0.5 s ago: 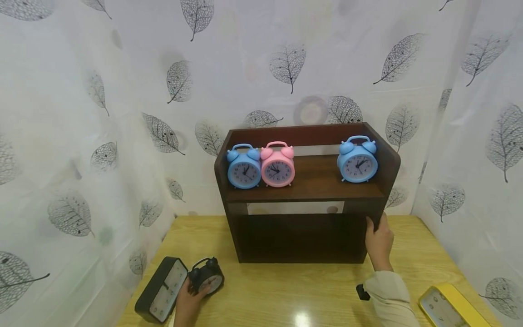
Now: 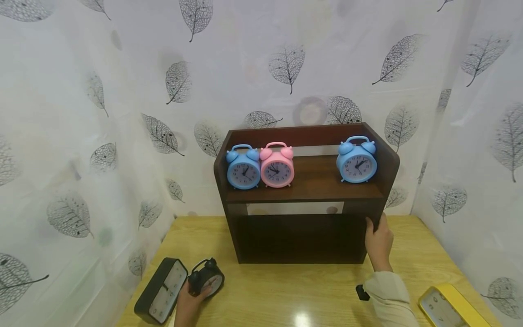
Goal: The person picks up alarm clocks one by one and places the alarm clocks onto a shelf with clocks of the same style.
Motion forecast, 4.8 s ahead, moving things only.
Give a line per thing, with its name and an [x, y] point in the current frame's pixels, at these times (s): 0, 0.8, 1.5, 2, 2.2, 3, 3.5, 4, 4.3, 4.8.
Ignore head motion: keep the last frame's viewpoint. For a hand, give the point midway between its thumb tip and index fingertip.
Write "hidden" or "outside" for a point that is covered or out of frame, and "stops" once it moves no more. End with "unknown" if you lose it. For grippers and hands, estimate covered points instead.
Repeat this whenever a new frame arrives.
black twin-bell alarm clock: [208, 279] [208, 279] [223, 269] [241, 257] [249, 251] [284, 220] [297, 200] [305, 185] [307, 181] [313, 179]
left hand: [205, 282] [205, 282] [221, 272] [239, 260] [247, 254] [282, 224] [294, 202] [300, 185] [303, 180] [309, 178]

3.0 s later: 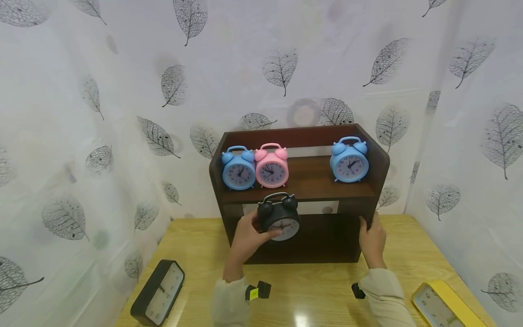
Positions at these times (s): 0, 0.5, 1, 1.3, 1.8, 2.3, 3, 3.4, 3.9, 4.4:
black twin-bell alarm clock: [279, 219] [292, 199] [299, 184] [301, 180] [307, 178] [310, 177] [313, 175] [313, 174] [313, 171] [314, 168]
left hand: [278, 223] [289, 201] [294, 184] [297, 179] [303, 177] [306, 175] [303, 169] stops

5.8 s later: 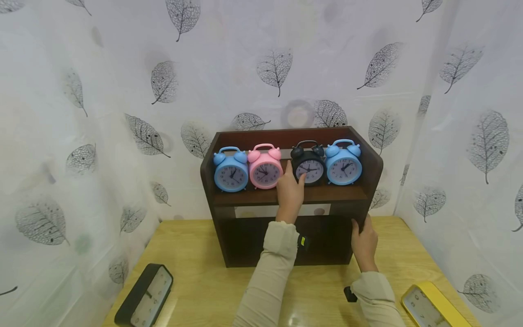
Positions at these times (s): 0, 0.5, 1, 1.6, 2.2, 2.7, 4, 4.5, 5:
black rectangular alarm clock: [145, 296] [145, 296] [145, 296] [145, 296] [145, 296] [145, 296] [146, 291] [149, 290] [152, 286]
left hand: [298, 166] [298, 166] [298, 173] [275, 206] [230, 236] [182, 261] [129, 301] [131, 304] [142, 304]

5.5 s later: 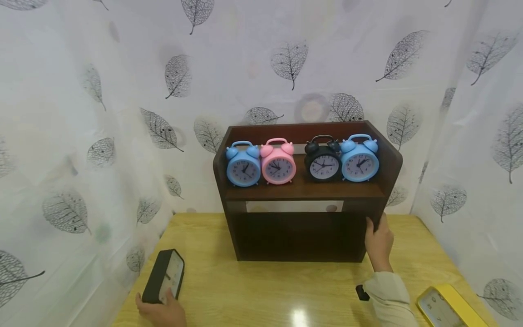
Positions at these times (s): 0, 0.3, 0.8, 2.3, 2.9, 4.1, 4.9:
black rectangular alarm clock: [164, 277] [164, 276] [164, 278] [221, 266] [251, 261] [271, 241] [291, 229]
left hand: [150, 296] [147, 292] [153, 291] [209, 271] [240, 261] [253, 236] [274, 225]

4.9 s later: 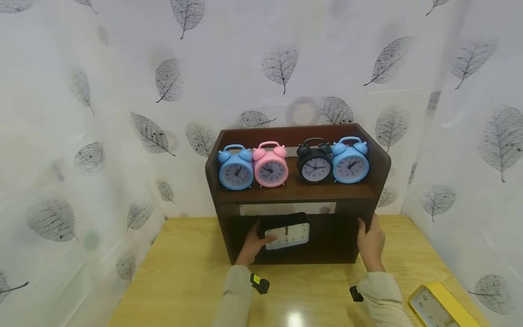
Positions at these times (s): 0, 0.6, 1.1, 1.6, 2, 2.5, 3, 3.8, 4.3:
black rectangular alarm clock: [284, 232] [302, 231] [316, 234] [321, 233] stops
left hand: [267, 228] [285, 226] [299, 228] [305, 228] stops

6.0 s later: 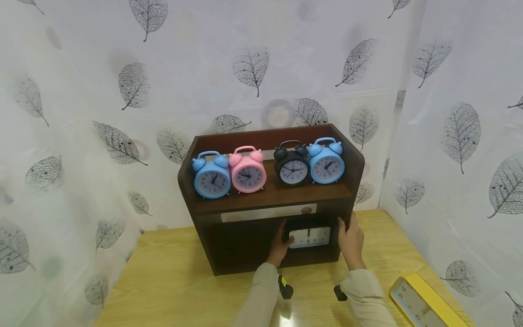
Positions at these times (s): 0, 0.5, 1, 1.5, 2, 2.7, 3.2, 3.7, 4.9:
left hand: [290, 229] [289, 229] [265, 224] [225, 230] [196, 221] [203, 218] [206, 222] stops
right hand: [344, 214] [345, 214] [345, 215] [345, 214] [344, 214] [352, 224] [358, 238] [381, 250] [409, 284]

